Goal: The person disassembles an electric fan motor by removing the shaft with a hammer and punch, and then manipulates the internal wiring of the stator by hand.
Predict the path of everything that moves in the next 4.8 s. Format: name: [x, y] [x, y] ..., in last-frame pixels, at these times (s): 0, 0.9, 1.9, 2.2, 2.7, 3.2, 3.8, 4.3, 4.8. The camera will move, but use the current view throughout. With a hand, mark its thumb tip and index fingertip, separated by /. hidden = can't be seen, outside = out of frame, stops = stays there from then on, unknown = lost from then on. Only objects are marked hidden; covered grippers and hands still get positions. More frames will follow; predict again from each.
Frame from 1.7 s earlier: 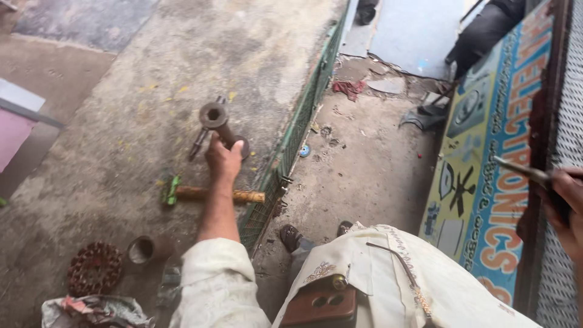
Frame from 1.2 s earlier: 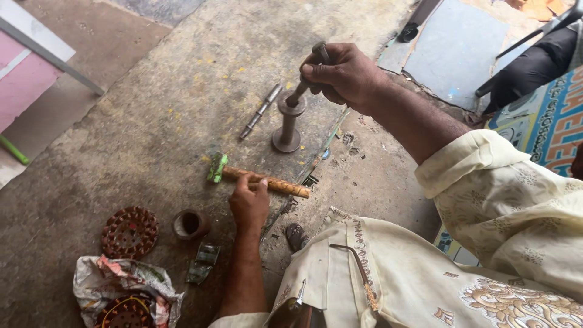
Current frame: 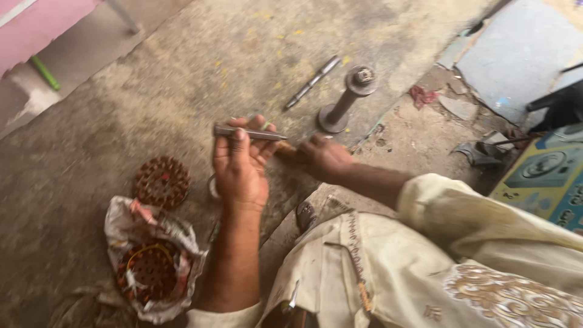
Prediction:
green-headed hammer with wooden handle: [293, 155] [369, 172] [487, 11] [472, 31] [496, 22] [432, 39] [422, 53] [373, 88] [382, 93]
short dark steel punch: [250, 134] [345, 56] [359, 59] [357, 59] [355, 60] [352, 58] [341, 60] [327, 60] [289, 58]
small ball bearing: [363, 76] [363, 76] [363, 76] [363, 76] [363, 76] [363, 76] [363, 76] [363, 76] [362, 47]
left hand: [242, 132]/[244, 123] [351, 62]/[350, 41] [362, 67]/[362, 61] [363, 63]/[366, 56] [361, 65]/[362, 58] [357, 63]/[358, 54] [348, 67]/[347, 58] [335, 59]/[334, 50] [295, 55]/[292, 50]
right hand: [304, 169]/[300, 144] [380, 202]/[376, 183] [489, 64]/outside [494, 65]/outside [489, 59]/outside [445, 77]/[452, 6] [435, 79]/[436, 28] [360, 106]/[362, 69] [355, 58]/[358, 45]

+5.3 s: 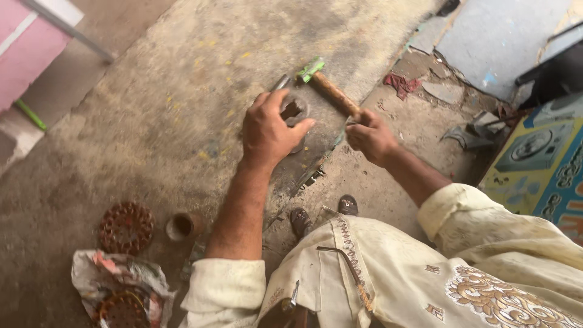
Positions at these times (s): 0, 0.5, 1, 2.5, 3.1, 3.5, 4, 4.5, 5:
flanged metal tube stand: [294, 123] [291, 127] [281, 126] [164, 153] stops
short dark steel punch: [287, 111] [269, 113] [262, 104] [228, 160] [221, 163] [224, 169] stops
steel fan motor shaft: hidden hidden hidden [311, 157] [300, 161] [294, 167] [299, 169] [300, 160] [309, 178]
copper-wound stator with lead wires: [123, 313] [123, 313] [123, 313] [123, 313] [123, 313] [123, 313] [123, 313] [123, 313] outside
left hand: [312, 122]/[285, 91] [290, 121]/[267, 99] [285, 113]/[268, 101] [238, 166]/[236, 151] [232, 172]/[219, 153] [279, 176]/[259, 150] [292, 188]/[286, 180] [130, 326]/outside outside/[81, 327]
right hand: [345, 128]/[349, 120] outside [349, 166]/[352, 145] [321, 175]/[311, 172] [309, 174]/[303, 171] [307, 182]/[302, 171] [300, 186]/[290, 179] [307, 161]/[295, 168] [321, 188]/[305, 181]

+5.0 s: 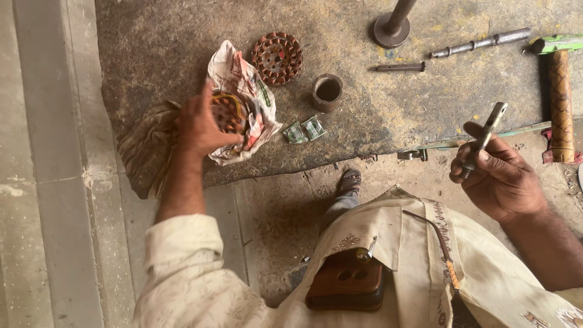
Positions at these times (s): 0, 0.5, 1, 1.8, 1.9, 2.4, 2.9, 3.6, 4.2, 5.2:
steel fan motor shaft: [483, 139] [478, 102] [552, 135] [512, 122] [506, 122] [487, 114] [471, 105] [495, 140] [508, 111] [535, 64]
copper-wound stator with lead wires: [224, 115] [306, 99] [448, 107] [472, 105] [485, 111] [501, 114] [570, 129] [565, 160] [514, 103] outside
left hand: [237, 147]/[211, 87] [264, 141]/[290, 40] [370, 124]/[442, 50] [410, 119]/[462, 63] [444, 135]/[472, 48] [486, 167]/[448, 24] outside/[539, 6] [487, 243]/[562, 64] [476, 160]/[493, 55] [576, 242]/[558, 63]
right hand: [486, 157]/[474, 139] [488, 146]/[487, 114] [582, 158]/outside [512, 143]/[549, 131] [514, 153]/[551, 137] [522, 155]/[559, 133] [521, 175]/[524, 131] outside/[530, 80] [517, 150]/[577, 119] outside/[550, 72]

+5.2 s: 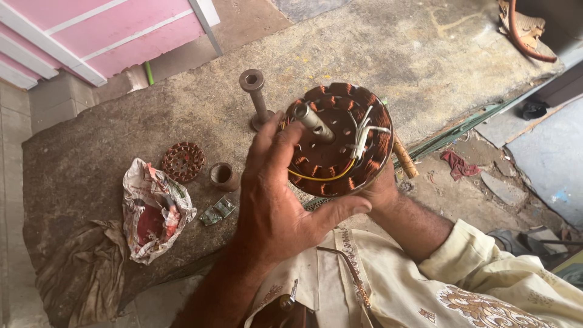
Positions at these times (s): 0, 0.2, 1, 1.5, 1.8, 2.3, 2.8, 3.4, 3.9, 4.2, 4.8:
steel fan motor shaft: [315, 123] [322, 129] [298, 140] [290, 87] [282, 68] [250, 65] [253, 87] hidden hidden hidden hidden
copper-wound stator with lead wires: [337, 139] [340, 142] [305, 139] [329, 75] [324, 52] [258, 36] [256, 61] [265, 78] [269, 80] [272, 82] [265, 85]
left hand: [357, 208]/[298, 120] [364, 204]/[306, 125] [281, 165]/[313, 142] [332, 132]/[328, 115] [317, 117]/[312, 104] [229, 91]/[234, 88] [244, 101]/[249, 112] [254, 116]/[258, 124] [249, 91]/[258, 89] [264, 84]/[263, 87] [258, 87]/[261, 89]
right hand: [359, 151]/[331, 125] [369, 143]/[331, 121] [307, 196]/[322, 96] [343, 127]/[341, 16] [328, 98]/outside [270, 78]/outside [269, 95]/[243, 25] [277, 111]/[251, 47] [280, 105]/[261, 51] [281, 106]/[266, 53] [273, 118]/[251, 60]

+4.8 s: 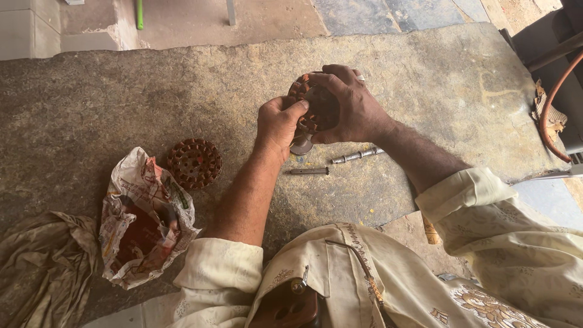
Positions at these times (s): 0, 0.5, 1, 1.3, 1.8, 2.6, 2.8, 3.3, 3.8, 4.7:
flanged metal tube stand: [302, 139] [309, 139] [314, 139] [346, 131] [372, 130] [380, 133] [372, 127] [376, 128] [373, 135] [312, 119]
copper-wound stator with lead wires: [314, 103] [320, 108] [283, 96] [278, 99] [283, 98] [301, 100] [302, 101] [303, 103] [303, 107] [268, 104]
left hand: [305, 103]/[304, 103] [338, 140]/[320, 76] [295, 116]/[274, 70] [276, 110]/[270, 73] [273, 110]/[271, 79] [294, 88]/[296, 80] [296, 80]/[300, 81] [296, 80]/[300, 86] [299, 85]/[297, 80] [213, 114]/[250, 78]
right hand: [313, 141]/[310, 73] [305, 152]/[303, 154] [313, 158]/[307, 124] [337, 161]/[317, 113] [360, 155]/[319, 114] [375, 128]/[364, 120] [375, 137]/[358, 130] [377, 146]/[359, 124] [380, 162]/[368, 137] [304, 131]/[305, 122]

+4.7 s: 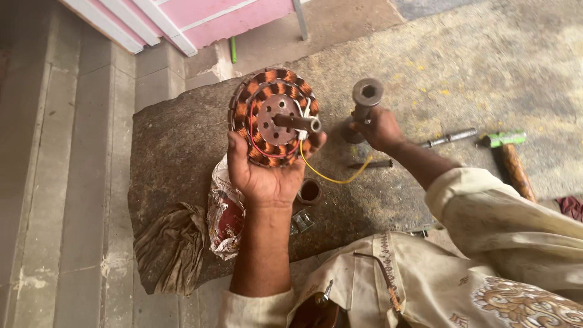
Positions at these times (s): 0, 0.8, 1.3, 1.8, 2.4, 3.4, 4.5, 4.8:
flanged metal tube stand: [362, 113] [358, 130] hidden hidden hidden [357, 118] [416, 128] [409, 125]
steel fan motor shaft: [296, 123] [335, 122] [348, 128] [355, 141] [365, 136] [310, 143] [311, 119] hidden
copper-wound stator with lead wires: [275, 118] [303, 114] [311, 118] [317, 125] [328, 124] [284, 134] [282, 110] [302, 110]
left hand: [226, 135]/[260, 97] [257, 122]/[296, 86] [283, 126]/[307, 75] [293, 132]/[321, 78] [309, 124]/[320, 79] [233, 148]/[274, 108] [289, 152]/[273, 81] [313, 157]/[290, 80]
right hand: [353, 126]/[356, 117] [340, 131]/[334, 129] [340, 149]/[329, 132] [336, 148]/[329, 132] [345, 150]/[352, 146] [353, 133]/[363, 112] [404, 155]/[390, 90] [404, 143]/[388, 89]

